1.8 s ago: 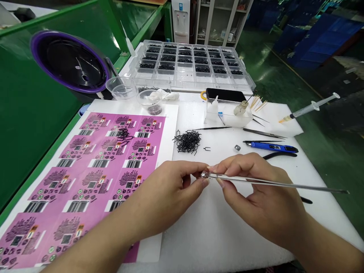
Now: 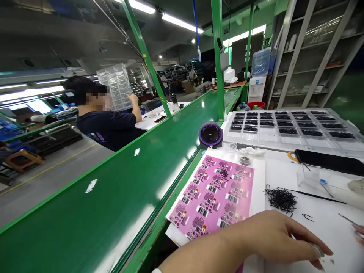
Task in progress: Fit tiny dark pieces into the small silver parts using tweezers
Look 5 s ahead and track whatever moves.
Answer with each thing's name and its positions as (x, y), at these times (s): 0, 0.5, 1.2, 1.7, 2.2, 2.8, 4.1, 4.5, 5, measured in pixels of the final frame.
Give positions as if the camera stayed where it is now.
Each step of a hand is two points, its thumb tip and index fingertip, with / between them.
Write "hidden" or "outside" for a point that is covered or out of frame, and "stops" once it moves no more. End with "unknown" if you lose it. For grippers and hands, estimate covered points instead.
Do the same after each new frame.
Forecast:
small silver housing: (318, 249) (323, 242) (321, 241) (321, 241) (320, 240) (321, 237) (320, 238) (320, 237) (304, 216)
small square silver cap: hidden (343, 232) (336, 235) (332, 237) (332, 236) (335, 235) (333, 234) (324, 235) hidden
left hand: (319, 258)/(338, 255) (335, 254)/(344, 259) (334, 251)/(346, 259) (331, 252)/(346, 262) (333, 251)/(348, 263) (329, 245)/(338, 249) (334, 246)/(335, 251) (329, 245)/(338, 246) (316, 225)/(310, 218)

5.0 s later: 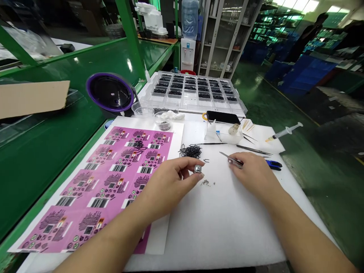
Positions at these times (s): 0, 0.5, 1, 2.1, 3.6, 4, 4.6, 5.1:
metal tweezers: (232, 159) (209, 152) (209, 154) (238, 148) (238, 173) (237, 177) (233, 178) (230, 175)
small silver housing: (198, 168) (197, 169) (194, 168) (200, 174) (199, 176) (198, 176) (193, 179) (191, 179)
black U-shaped piece: (206, 161) (206, 161) (206, 161) (214, 156) (201, 171) (201, 171) (198, 175) (197, 175)
left hand: (204, 172)/(203, 168) (202, 172)/(201, 168) (201, 170)/(199, 165) (205, 180)/(206, 172) (204, 182)/(213, 175) (204, 182)/(209, 185) (198, 185)/(205, 187) (196, 185)/(205, 183)
right hand: (234, 163)/(229, 161) (212, 160)/(210, 164) (209, 160)/(210, 164) (215, 157)/(214, 155) (210, 173)/(203, 170) (211, 177)/(203, 172) (207, 181)/(201, 175) (206, 180)/(200, 176)

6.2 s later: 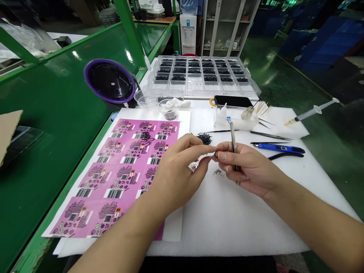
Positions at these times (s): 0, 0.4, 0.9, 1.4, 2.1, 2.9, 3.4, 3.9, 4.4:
metal tweezers: (234, 146) (228, 154) (255, 135) (241, 145) (236, 149) stops
small silver housing: (193, 166) (193, 166) (193, 166) (193, 166) (196, 164) (202, 165) stops
left hand: (204, 155)/(217, 149) (208, 160)/(219, 160) (140, 153)/(142, 158) unknown
right hand: (217, 154)/(217, 151) (215, 163)/(213, 162) (243, 134)/(236, 140) (226, 152)/(229, 163) (220, 165)/(222, 165) stops

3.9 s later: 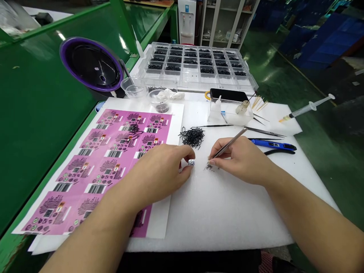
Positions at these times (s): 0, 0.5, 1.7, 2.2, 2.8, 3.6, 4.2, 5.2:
metal tweezers: (226, 146) (226, 145) (226, 146) (225, 146) (240, 148) (237, 150) (237, 145) (229, 147)
small silver housing: (191, 162) (191, 162) (191, 162) (191, 162) (193, 163) (197, 163) (197, 157) (192, 156)
left hand: (186, 166)/(192, 162) (186, 166)/(191, 162) (188, 166)/(192, 162) (188, 165)/(192, 162) (196, 165)/(198, 165) (199, 167)/(201, 166) (200, 160)/(201, 161) (191, 152)/(197, 157)
right hand: (212, 161)/(211, 161) (211, 160)/(210, 161) (209, 159)/(209, 161) (209, 160)/(208, 161) (208, 160)/(209, 158) (206, 162)/(207, 163) (205, 156)/(208, 155) (213, 162)/(209, 162)

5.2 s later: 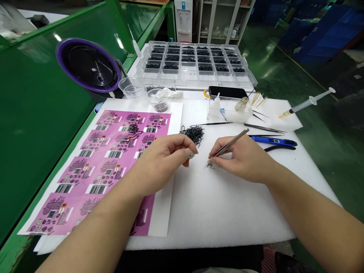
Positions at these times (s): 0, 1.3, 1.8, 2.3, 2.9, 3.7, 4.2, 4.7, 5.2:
metal tweezers: (229, 145) (249, 141) (247, 141) (228, 144) (227, 143) (256, 132) (246, 140) (244, 140) (243, 141)
small silver housing: (191, 155) (198, 157) (199, 158) (189, 146) (190, 147) (197, 156) (199, 158) stops
left hand: (191, 150)/(197, 155) (203, 159)/(207, 157) (203, 160)/(208, 158) (193, 149)/(195, 147) (193, 150)/(195, 148) (201, 158)/(205, 156) (204, 162)/(211, 158) stops
right hand: (212, 160)/(209, 160) (212, 155)/(211, 154) (210, 156)/(210, 154) (211, 158)/(210, 157) (213, 159)/(211, 160) (218, 149)/(218, 147) (214, 154)/(210, 152) stops

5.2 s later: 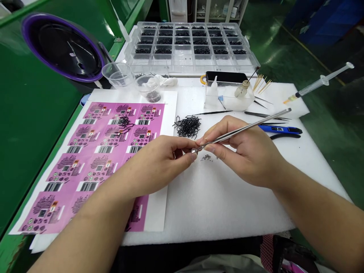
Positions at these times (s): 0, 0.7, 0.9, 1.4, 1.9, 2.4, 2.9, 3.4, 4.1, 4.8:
metal tweezers: (243, 130) (242, 129) (243, 130) (245, 129) (244, 130) (251, 133) (257, 116) (234, 132) (232, 133) (231, 133)
left hand: (199, 154)/(207, 151) (199, 156)/(205, 152) (199, 153)/(204, 156) (196, 150)/(201, 155) (198, 150)/(201, 159) (198, 153)/(206, 154) (194, 153)/(200, 154) (192, 151)/(201, 152) (193, 152)/(200, 153) (194, 154)/(201, 154)
right hand: (207, 147)/(203, 144) (208, 148)/(206, 146) (207, 149)/(206, 148) (207, 149)/(206, 145) (207, 150)/(206, 148) (209, 151)/(208, 150) (217, 142)/(217, 141) (218, 151)/(215, 150) stops

